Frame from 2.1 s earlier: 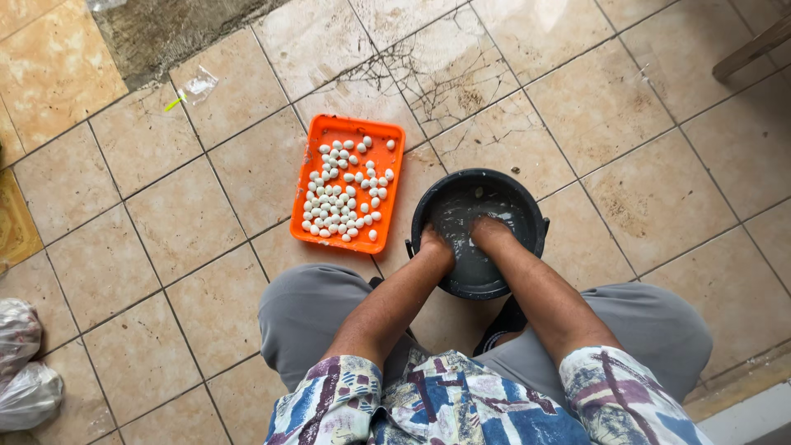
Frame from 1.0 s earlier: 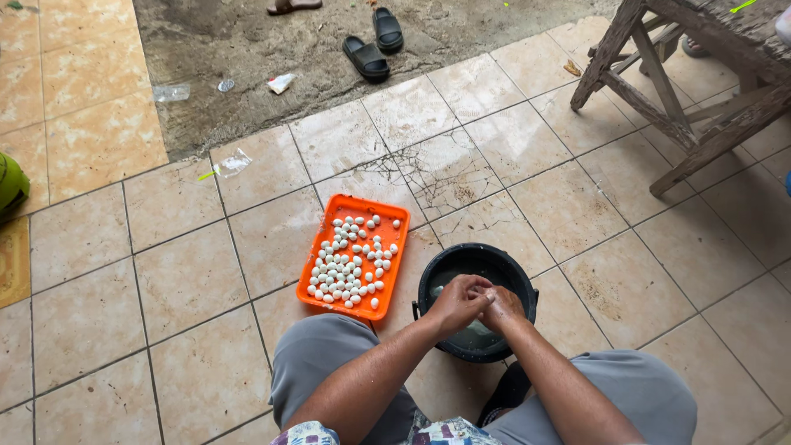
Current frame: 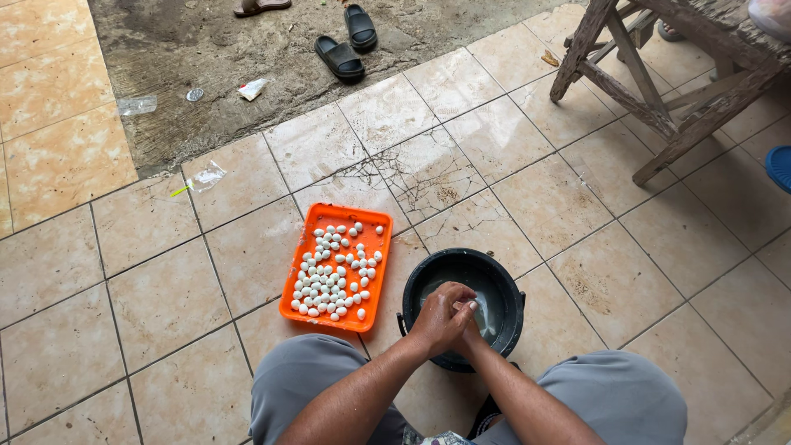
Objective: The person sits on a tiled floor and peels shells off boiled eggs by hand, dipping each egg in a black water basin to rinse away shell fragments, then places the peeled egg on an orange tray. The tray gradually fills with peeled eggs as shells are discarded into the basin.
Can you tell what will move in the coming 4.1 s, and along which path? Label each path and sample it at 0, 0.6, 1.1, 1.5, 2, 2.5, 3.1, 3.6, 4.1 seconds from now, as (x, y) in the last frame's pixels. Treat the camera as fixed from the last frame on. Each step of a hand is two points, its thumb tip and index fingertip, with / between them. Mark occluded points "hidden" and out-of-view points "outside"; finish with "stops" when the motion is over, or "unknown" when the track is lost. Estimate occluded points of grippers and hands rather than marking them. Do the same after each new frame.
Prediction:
left hand: (472, 305)/(471, 297) (471, 303)/(469, 295) (459, 292)/(458, 283) (463, 298)/(461, 288) (461, 297)/(460, 288) (460, 293)/(460, 284) (468, 291)/(465, 272) (467, 297)/(464, 281) (460, 292)/(466, 277)
right hand: (425, 328)/(426, 308) (416, 330)/(413, 312) (430, 321)/(431, 310) (421, 327)/(414, 307) (422, 323)/(419, 306) (420, 327)/(418, 308) (473, 285)/(467, 276) (474, 286)/(476, 278) (478, 287)/(478, 284)

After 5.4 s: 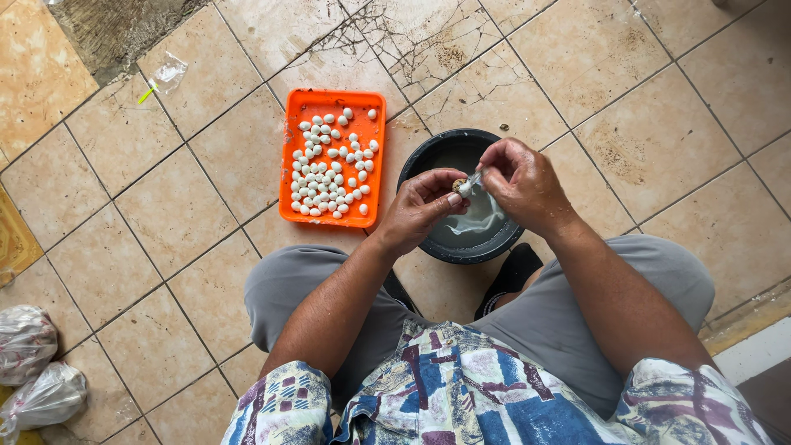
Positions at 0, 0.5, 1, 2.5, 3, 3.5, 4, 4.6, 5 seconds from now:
right hand: (481, 169)/(480, 166) (474, 187)/(466, 177) (476, 184)/(472, 177) (470, 186)/(463, 175) (476, 180)/(475, 173) (488, 173)/(483, 170) (468, 182)/(462, 173) (477, 177)/(476, 171) (474, 184)/(470, 177)

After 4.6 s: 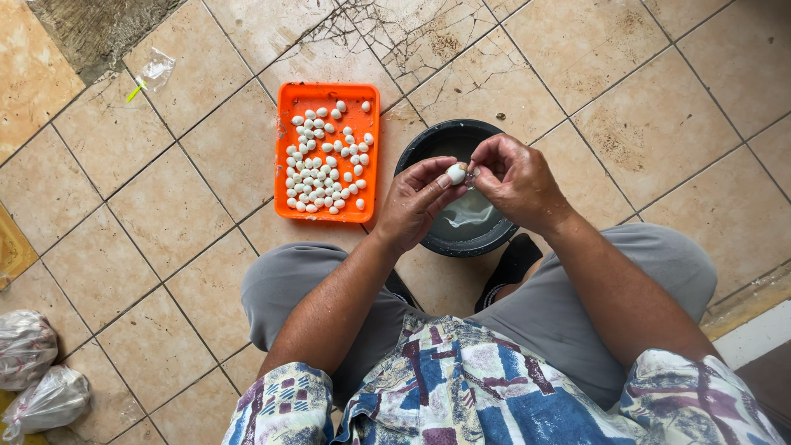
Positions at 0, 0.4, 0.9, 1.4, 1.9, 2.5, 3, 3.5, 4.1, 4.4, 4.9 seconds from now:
left hand: (445, 179)/(454, 164) (453, 185)/(457, 169) (458, 191)/(461, 173) (447, 184)/(454, 166) (456, 193)/(459, 175) (449, 181)/(456, 165) (436, 168)/(450, 160) (444, 176)/(452, 166) (456, 184)/(462, 163) (459, 188)/(459, 169) (444, 178)/(445, 165)
right hand: (474, 169)/(473, 163) (471, 176)/(466, 169) (471, 174)/(470, 170) (479, 166)/(467, 162) (474, 176)/(468, 169) (467, 174)/(466, 168) (486, 163)/(479, 162) (467, 179)/(467, 169) (471, 170)/(468, 163) (469, 173)/(467, 165) (448, 201)/(448, 172)

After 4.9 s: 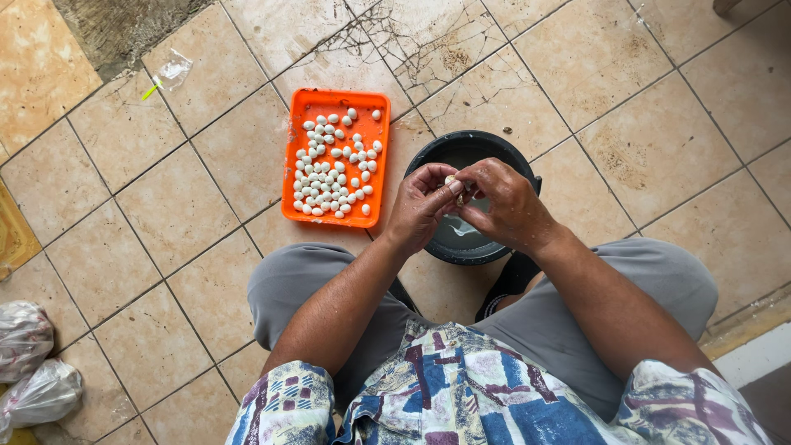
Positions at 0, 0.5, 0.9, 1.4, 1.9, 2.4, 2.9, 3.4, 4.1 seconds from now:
small boiled quail egg: (454, 185) (456, 183) (459, 189) (459, 190) (410, 161) hidden hidden hidden hidden
left hand: (454, 185)/(455, 173) (455, 185)/(463, 172) (470, 199)/(464, 172) (466, 200)/(461, 183) (406, 145)/(416, 141) (324, 169)/(328, 177) (463, 153)/(462, 137) (457, 220)/(456, 214) (468, 235)/(467, 226)
right hand: (458, 208)/(459, 179) (484, 168)/(487, 159) (471, 183)/(471, 179) (470, 182)/(466, 181) (474, 202)/(470, 204) (464, 218)/(455, 200) (460, 211)/(454, 200) (475, 195)/(473, 187) (462, 227)/(448, 215)

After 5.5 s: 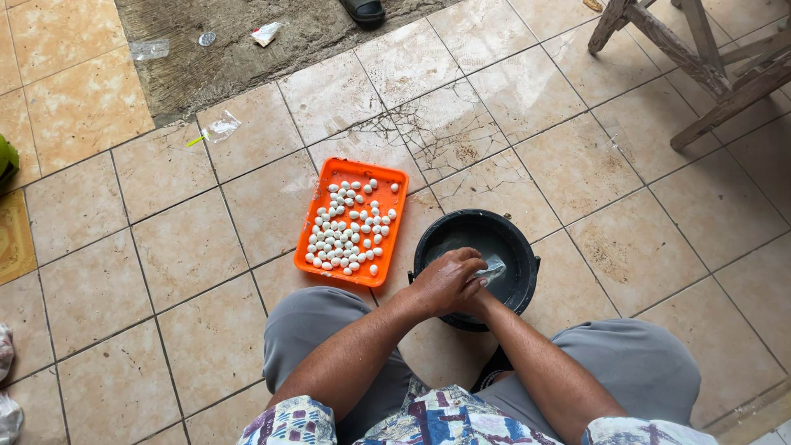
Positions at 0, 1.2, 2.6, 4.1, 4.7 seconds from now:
small boiled quail egg: hidden (473, 243) (476, 245) (482, 249) (484, 255)
left hand: (484, 282)/(484, 268) (468, 246)/(466, 230) (474, 249)/(479, 242) (478, 258)/(483, 245) (477, 258)/(487, 245)
right hand: (433, 293)/(427, 279) (479, 244)/(475, 238) (486, 249)/(484, 243) (494, 252)/(493, 243) (497, 251)/(496, 243)

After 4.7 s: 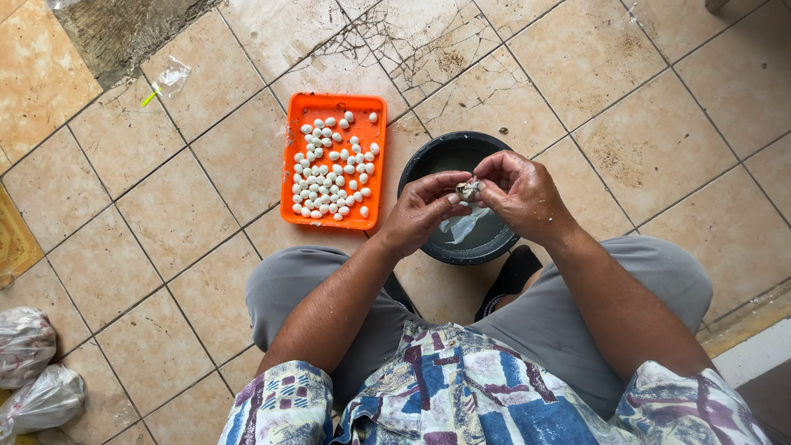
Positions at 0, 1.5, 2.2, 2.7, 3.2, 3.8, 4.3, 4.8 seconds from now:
small boiled quail egg: (465, 190) (459, 185) (458, 185) (461, 191) (457, 181) (448, 183) (401, 161) hidden
left hand: (456, 195)/(468, 177) (452, 190)/(456, 172) (461, 198)/(461, 178) (464, 204)/(464, 183) (457, 195)/(458, 170) (448, 192)/(448, 171) (396, 167)/(398, 149) (224, 174)/(228, 187)
right hand: (478, 184)/(476, 174) (476, 191)/(477, 188) (472, 193)/(472, 184) (474, 194)/(480, 186) (473, 189)/(472, 180) (469, 179)/(468, 173) (476, 211)/(474, 205) (514, 149)/(541, 136)

